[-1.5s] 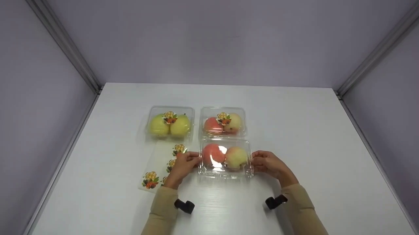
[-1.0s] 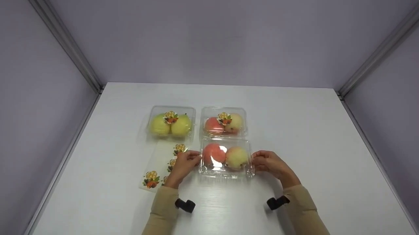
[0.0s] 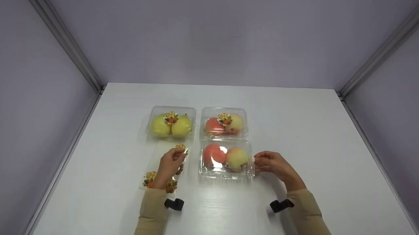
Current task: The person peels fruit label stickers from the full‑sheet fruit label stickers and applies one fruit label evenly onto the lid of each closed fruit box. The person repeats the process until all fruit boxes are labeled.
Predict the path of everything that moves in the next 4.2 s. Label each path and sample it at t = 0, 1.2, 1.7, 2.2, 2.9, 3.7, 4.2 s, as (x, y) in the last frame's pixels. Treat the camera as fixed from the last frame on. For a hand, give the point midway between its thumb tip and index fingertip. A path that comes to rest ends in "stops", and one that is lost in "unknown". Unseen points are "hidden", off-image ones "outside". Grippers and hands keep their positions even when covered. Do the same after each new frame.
sheet of fruit label stickers: (165, 168) (165, 168) (166, 168) (170, 167) (173, 163) (177, 159) (180, 153)
fruit label sticker: (151, 180) (151, 180) (154, 182) (159, 182) (162, 172) (168, 165) (171, 160)
left hand: (186, 152) (157, 157) (158, 160) (159, 161) (164, 156) (168, 150) (170, 145)

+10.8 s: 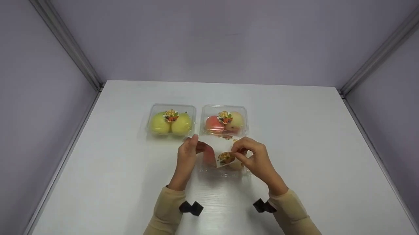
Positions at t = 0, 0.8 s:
sheet of fruit label stickers: (219, 145) (211, 138)
left hand: (201, 138) (192, 133)

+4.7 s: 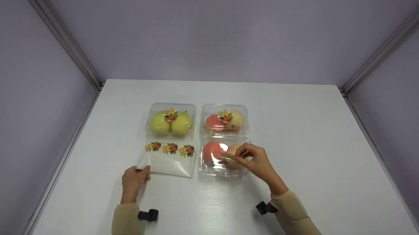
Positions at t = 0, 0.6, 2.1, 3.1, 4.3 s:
left hand: (150, 168) (146, 163) (193, 153) (202, 153) (202, 153)
right hand: (234, 156) (236, 154) (236, 149) (235, 147) (233, 147)

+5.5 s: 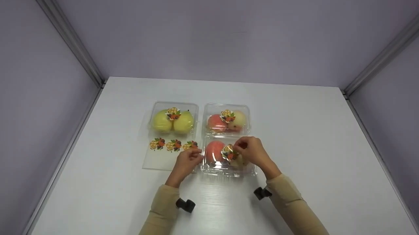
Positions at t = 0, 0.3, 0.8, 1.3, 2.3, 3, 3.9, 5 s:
right hand: (234, 147) (234, 150) (236, 148) (235, 148) (228, 159) (230, 163) (228, 159) (254, 152)

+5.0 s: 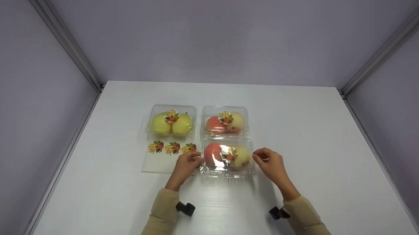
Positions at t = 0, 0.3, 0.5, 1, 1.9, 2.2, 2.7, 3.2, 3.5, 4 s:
clear plastic box of two apples: (227, 158) (227, 158) (227, 158) (227, 158) (232, 158) (235, 159) (241, 160) (246, 159) (250, 160) (255, 160)
fruit label sticker: (229, 155) (229, 155) (229, 155) (229, 154) (233, 155) (236, 155) (243, 156) (248, 155) (252, 156) (257, 156)
left hand: (203, 155) (203, 155) (203, 155) (203, 155) (207, 157) (210, 157) (216, 158) (222, 159) (225, 160) (230, 160)
right hand: (253, 154) (257, 156) (257, 158) (253, 160) (257, 162) (260, 162) (266, 162) (272, 162) (275, 162) (279, 162)

